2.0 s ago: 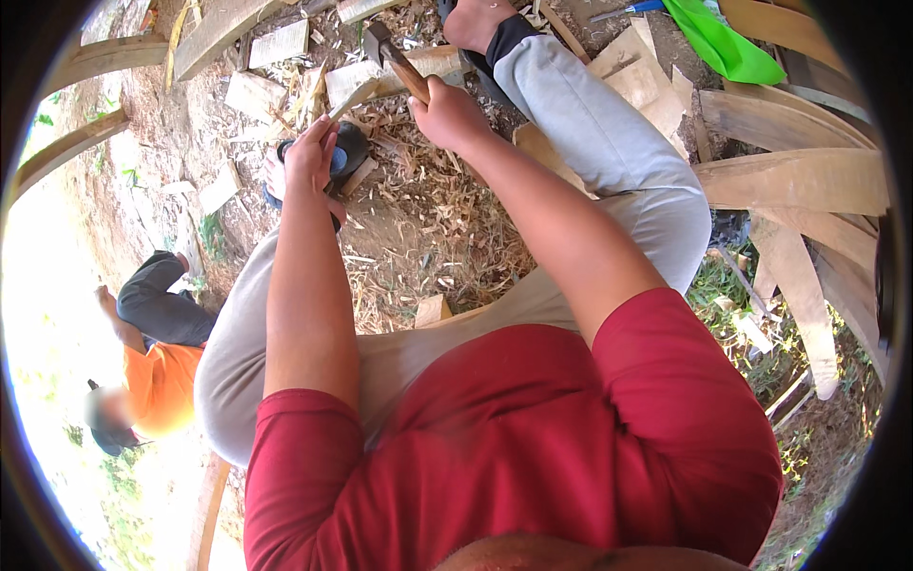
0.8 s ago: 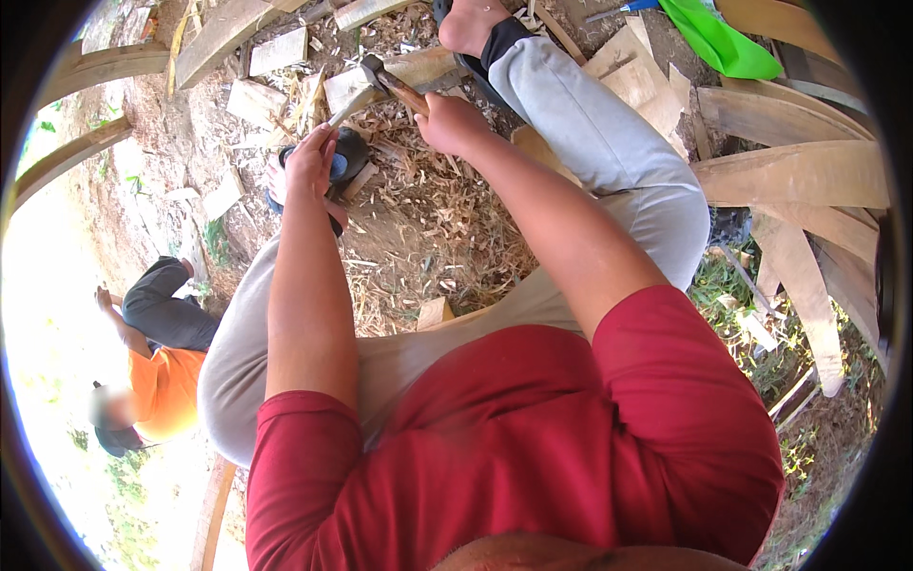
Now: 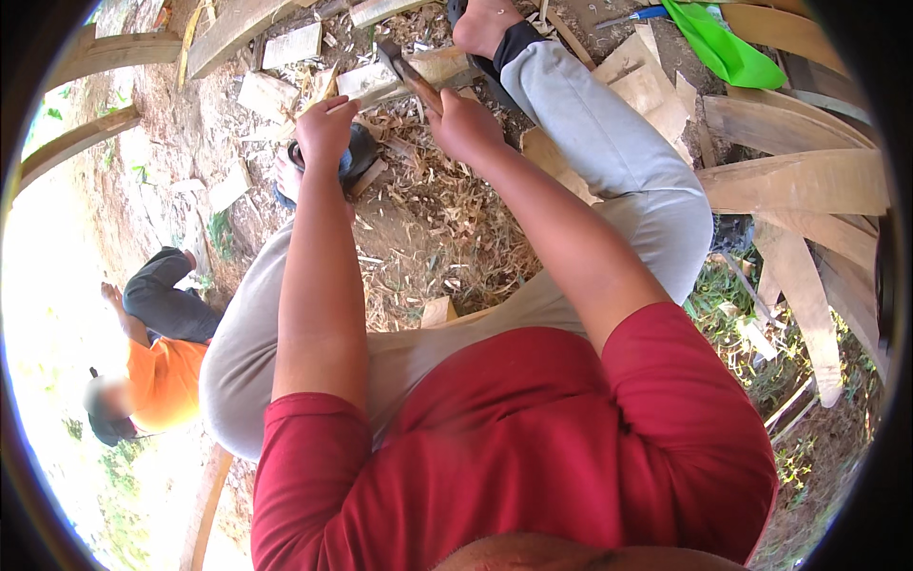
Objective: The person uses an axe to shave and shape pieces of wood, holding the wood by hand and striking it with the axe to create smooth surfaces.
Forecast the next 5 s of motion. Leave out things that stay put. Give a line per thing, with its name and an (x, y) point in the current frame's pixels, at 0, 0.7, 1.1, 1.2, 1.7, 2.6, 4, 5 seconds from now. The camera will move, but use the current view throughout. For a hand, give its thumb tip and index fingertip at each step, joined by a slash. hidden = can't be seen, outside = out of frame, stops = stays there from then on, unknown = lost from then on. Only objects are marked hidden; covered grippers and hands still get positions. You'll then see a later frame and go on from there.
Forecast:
left hand: (356, 104)/(345, 103) (362, 90)/(352, 90) (361, 86)/(353, 87) (363, 87)/(353, 89) (357, 84)/(351, 91) (354, 87)/(351, 97) (346, 97)/(347, 108) (337, 102)/(342, 104)

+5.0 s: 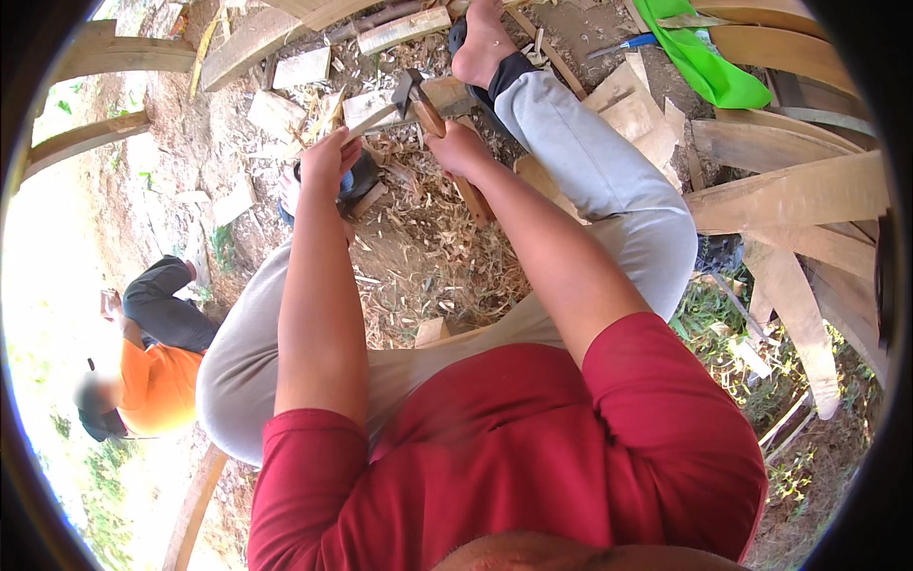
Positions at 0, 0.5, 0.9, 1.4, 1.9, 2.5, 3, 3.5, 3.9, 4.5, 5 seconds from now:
small axe with wooden handle: (431, 120) (530, 82) (681, 204) (670, 252) (574, 263) (584, 259) (657, 349) (665, 372) (637, 321) (454, 150) (435, 120)
small pale carved wood piece: (368, 123) (366, 145) (427, 301) (458, 289) (362, 243) (398, 242) (419, 262) (406, 287) (412, 260) (341, 131) (376, 116)
left hand: (342, 126)/(347, 128) (298, 203)/(289, 159) (349, 337)/(343, 284) (443, 357)/(464, 332) (371, 325)/(391, 295) (398, 316)/(420, 294) (414, 338)/(431, 301) (400, 351)/(443, 325) (394, 314)/(417, 287) (341, 148)/(326, 153) (366, 134)/(359, 128)
right hand: (428, 138)/(441, 136) (488, 115)/(485, 117) (571, 283)/(593, 251) (615, 292)/(602, 264) (555, 316)/(556, 281) (563, 292)/(557, 256) (664, 379)/(620, 322) (671, 402)/(634, 341) (604, 331)/(617, 295) (441, 165)/(461, 159) (427, 132)/(446, 127)

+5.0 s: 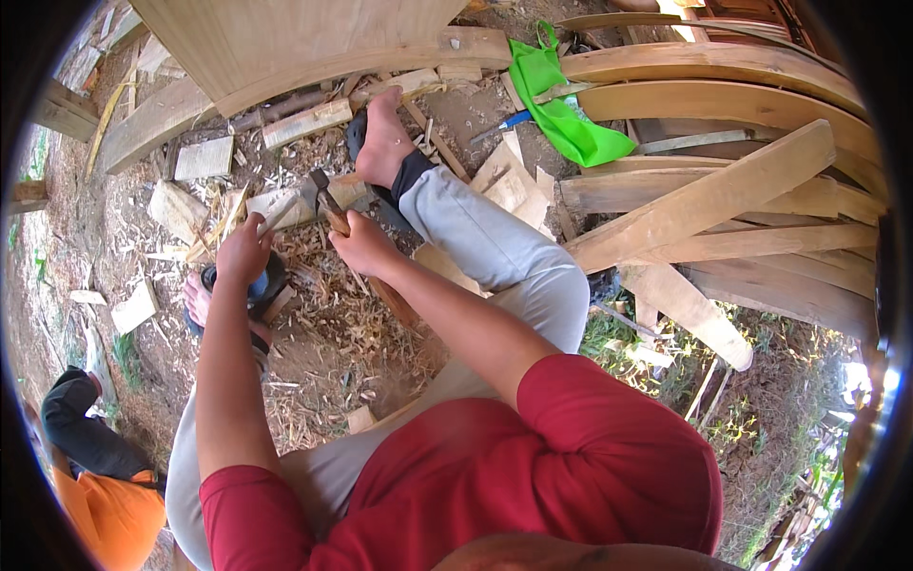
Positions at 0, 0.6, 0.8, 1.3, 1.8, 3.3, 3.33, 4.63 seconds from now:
small axe with wooden handle: (338, 218) (336, 206) (325, 206) (320, 197) (323, 196) (316, 205) stops
left hand: (270, 234)/(261, 226) (265, 225)/(253, 234) (265, 225)/(253, 236) (263, 226)/(251, 237) (262, 226)/(250, 236) (261, 208)/(256, 236) (260, 209)/(256, 237) (259, 217)/(261, 241)
right hand: (332, 231)/(347, 224) (332, 220)/(347, 216) (324, 220)/(338, 217) (317, 213)/(333, 210) (320, 215)/(333, 213) (317, 222)/(332, 215) (318, 222)/(333, 215) (312, 217)/(326, 213)

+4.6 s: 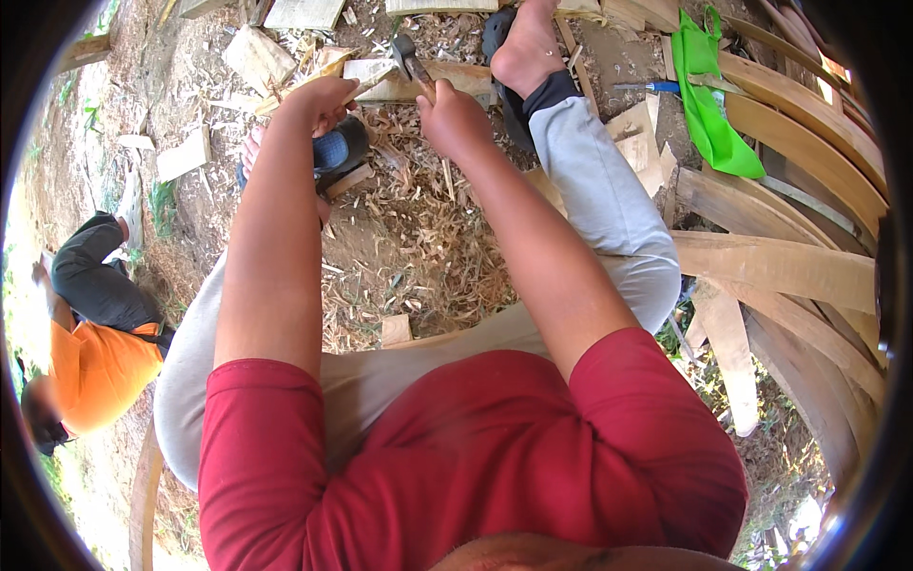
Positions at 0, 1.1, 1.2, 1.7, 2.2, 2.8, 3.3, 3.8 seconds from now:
small axe with wooden handle: (425, 86) (406, 93) (409, 92) (409, 98) (404, 99) (395, 97) (403, 96) (486, 104)
small pale carved wood piece: (371, 80) (354, 74) (355, 71) (352, 83) (352, 91) (347, 93) (352, 87) (379, 49)
left hand: (356, 83)/(351, 110) (339, 95)/(333, 97) (346, 93)/(339, 97) (357, 87)/(336, 104) (347, 97)/(336, 105) (346, 98)/(340, 106) (356, 89)/(340, 110) (368, 65)/(353, 81)
right hand: (422, 99)/(440, 100) (424, 112)/(426, 99) (429, 110)/(432, 99) (435, 113)/(429, 102) (423, 114)/(420, 98) (427, 114)/(419, 95) (423, 113)/(426, 96) (471, 111)/(473, 114)

